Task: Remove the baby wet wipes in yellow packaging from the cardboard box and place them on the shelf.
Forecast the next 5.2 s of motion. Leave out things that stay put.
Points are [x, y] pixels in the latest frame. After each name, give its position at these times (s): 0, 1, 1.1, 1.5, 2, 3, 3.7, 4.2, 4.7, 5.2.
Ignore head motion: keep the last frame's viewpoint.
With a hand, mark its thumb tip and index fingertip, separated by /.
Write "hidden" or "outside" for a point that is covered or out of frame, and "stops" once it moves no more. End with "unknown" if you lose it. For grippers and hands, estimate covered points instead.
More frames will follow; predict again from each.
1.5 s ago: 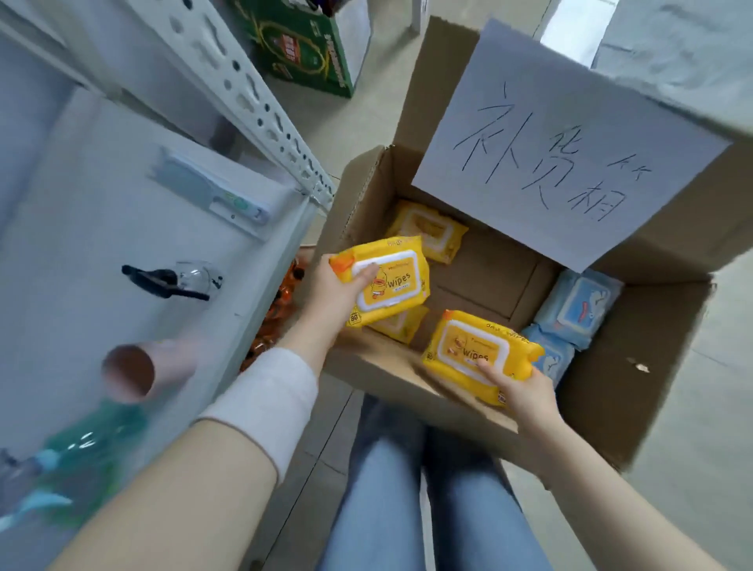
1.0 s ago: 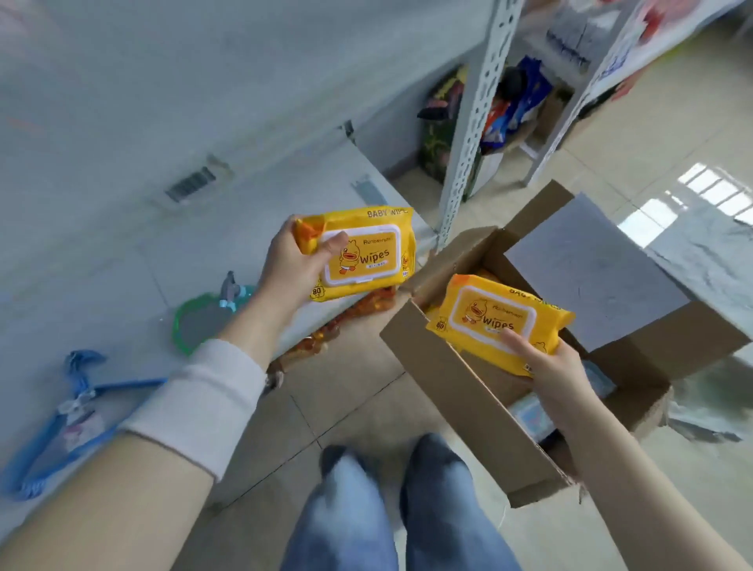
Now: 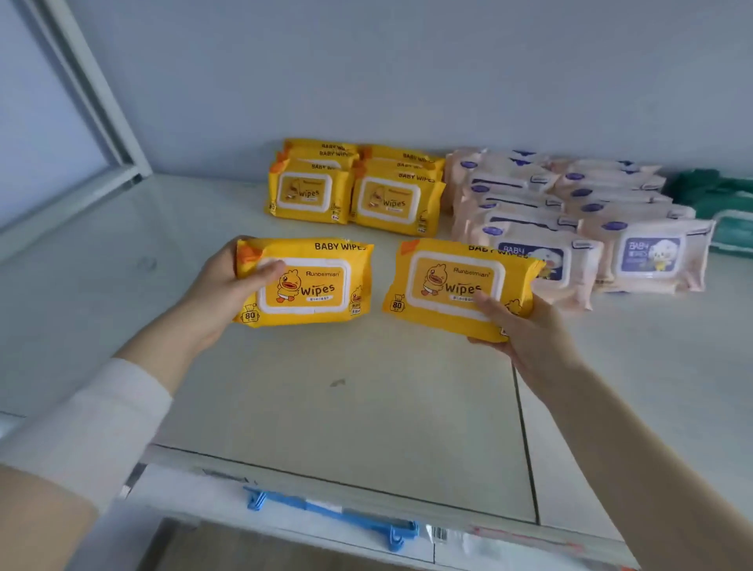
yellow baby wipes pack: [306, 283] [310, 202] stops
yellow baby wipes pack: [459, 288] [414, 219] stops
yellow baby wipes pack: outside outside outside outside outside outside outside outside outside [439, 368]
left hand: [282, 262]/[275, 252] [455, 193]/[467, 160] [566, 226]/[577, 196] outside outside outside outside outside outside [413, 331]/[407, 310]
right hand: [474, 295]/[478, 284] [537, 217]/[560, 169] [660, 268]/[682, 214] outside outside outside outside outside unknown

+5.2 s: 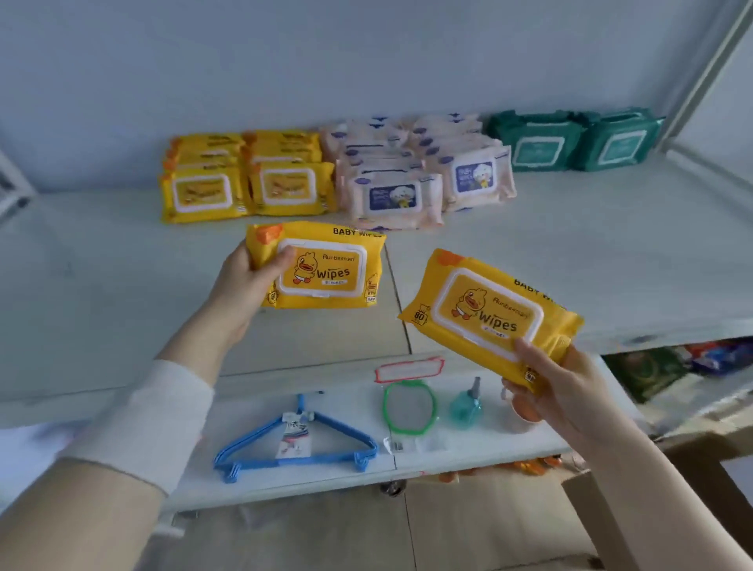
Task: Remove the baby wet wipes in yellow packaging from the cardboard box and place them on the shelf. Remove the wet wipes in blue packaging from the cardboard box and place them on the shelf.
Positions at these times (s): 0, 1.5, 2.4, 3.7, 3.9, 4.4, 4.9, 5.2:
yellow baby wipes pack: [320, 266] [211, 210] stops
yellow baby wipes pack: [492, 318] [288, 203] stops
blue wet wipes pack: outside outside outside outside outside [690, 565] [680, 543] [698, 535]
left hand: [295, 244]/[291, 234] [508, 213]/[517, 192] outside outside outside outside/[668, 550] [677, 556]/[654, 532] [694, 537]/[673, 524]
right hand: [518, 347]/[507, 328] [598, 265]/[620, 223] outside outside outside outside outside outside

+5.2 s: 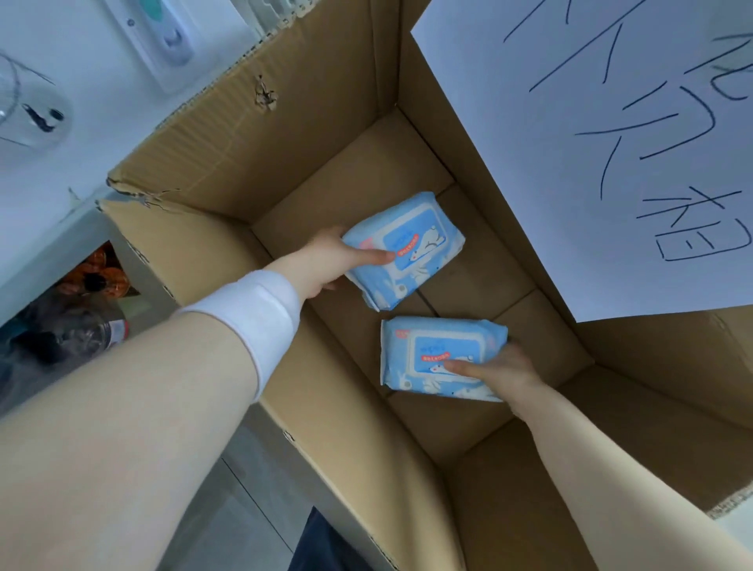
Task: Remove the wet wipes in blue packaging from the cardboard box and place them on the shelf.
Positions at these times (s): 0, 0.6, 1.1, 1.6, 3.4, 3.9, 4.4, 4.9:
blue wet wipes pack: [404, 250] [70, 445] hidden hidden hidden hidden hidden hidden
blue wet wipes pack: [441, 358] [525, 480] hidden hidden hidden hidden hidden hidden
left hand: [394, 259]/[372, 246] [144, 451]/outside unknown
right hand: [440, 370]/[463, 352] [530, 525]/[566, 439] unknown

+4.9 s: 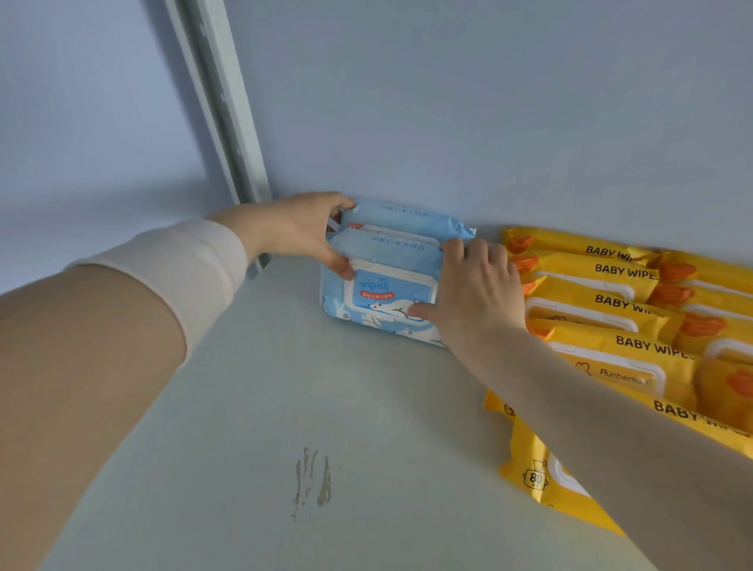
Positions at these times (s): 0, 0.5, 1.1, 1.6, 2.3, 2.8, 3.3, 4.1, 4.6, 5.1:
yellow baby wipes pack: [588, 465] [588, 465] [588, 465] [588, 465] [652, 482] [599, 402] [609, 398] [627, 404] outside outside
yellow baby wipes pack: [727, 394] [727, 394] [727, 394] [727, 394] [727, 394] [727, 394] [727, 394] [727, 394] [727, 394] [714, 436]
blue wet wipes pack: [406, 220] [423, 223] [425, 222] [433, 232] stops
blue wet wipes pack: [386, 286] [393, 287] [389, 280] [403, 282] stops
left hand: [355, 277]/[353, 201] [369, 282]/[390, 203] [366, 295]/[386, 210] [425, 294]/[435, 244] [569, 487]/[577, 347] [524, 411]/[542, 299] [537, 375]/[542, 256] [525, 365]/[536, 275] outside/[697, 391] outside
right hand: [404, 304]/[446, 240] [418, 305]/[463, 240] [420, 308]/[461, 247] [564, 299]/[577, 235] [726, 561]/[750, 417] [615, 433]/[673, 339] [596, 403]/[685, 311] [590, 401]/[669, 334] unknown

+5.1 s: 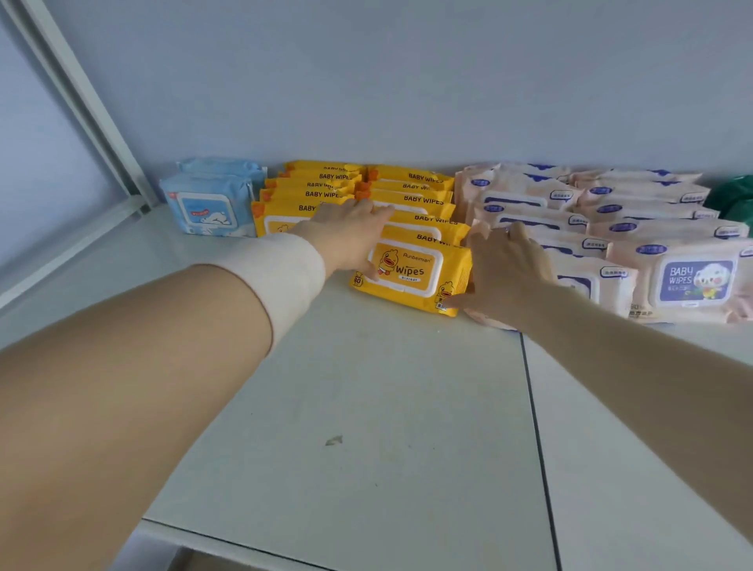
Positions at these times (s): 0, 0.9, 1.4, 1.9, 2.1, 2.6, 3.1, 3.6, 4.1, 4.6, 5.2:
yellow baby wipes pack: [412, 271] [405, 246] [397, 237] [393, 236] [417, 226] stops
pink baby wipes pack: [582, 288] [582, 288] [582, 288] [582, 288] [582, 288] [529, 298] [509, 282] stops
left hand: [376, 277]/[390, 205] [378, 259]/[380, 185] [373, 249]/[380, 182] [385, 242]/[392, 186] unknown
right hand: [439, 302]/[474, 240] [423, 263]/[458, 209] [414, 258]/[460, 206] [432, 247]/[459, 200] unknown

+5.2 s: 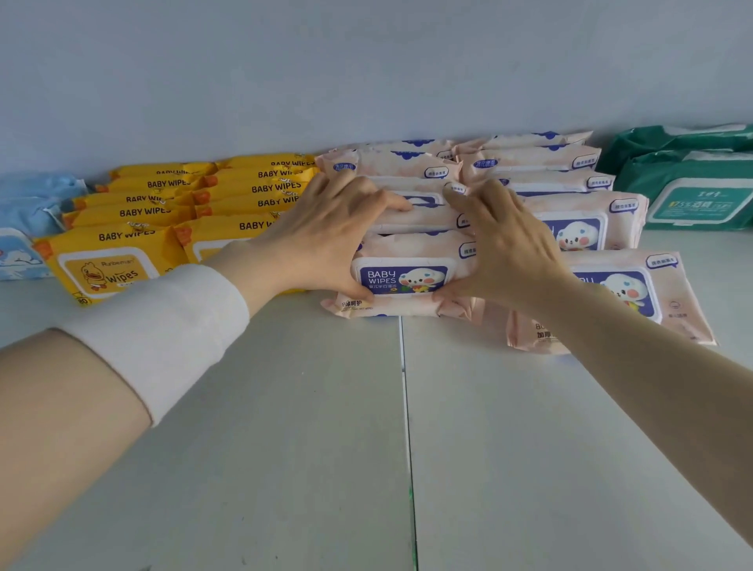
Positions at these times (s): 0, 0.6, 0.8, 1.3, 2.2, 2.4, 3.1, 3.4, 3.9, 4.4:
pink baby wipes pack: [404, 277] [406, 291] [406, 292] [405, 294] [392, 263] [393, 266] [400, 270] [403, 276] [401, 264] [390, 247]
pink baby wipes pack: [418, 195] [418, 195] [407, 210] [410, 213] [412, 190] [403, 187] [392, 194] [386, 187] [399, 188] [405, 178]
left hand: [370, 303]/[397, 202] [372, 322]/[376, 212] [397, 252]/[385, 203] [391, 201]/[383, 208] [374, 285]/[398, 174] [372, 286]/[398, 180] [381, 290]/[389, 204] [383, 292]/[392, 211] [382, 280]/[389, 199] [377, 274]/[380, 160]
right hand: [436, 297]/[447, 186] [434, 311]/[445, 209] [437, 310]/[442, 214] [436, 312]/[446, 220] [432, 286]/[449, 212] [435, 289]/[454, 222] [403, 196]/[426, 144] [411, 190]/[434, 164] [411, 183]/[425, 175] [431, 275]/[436, 176]

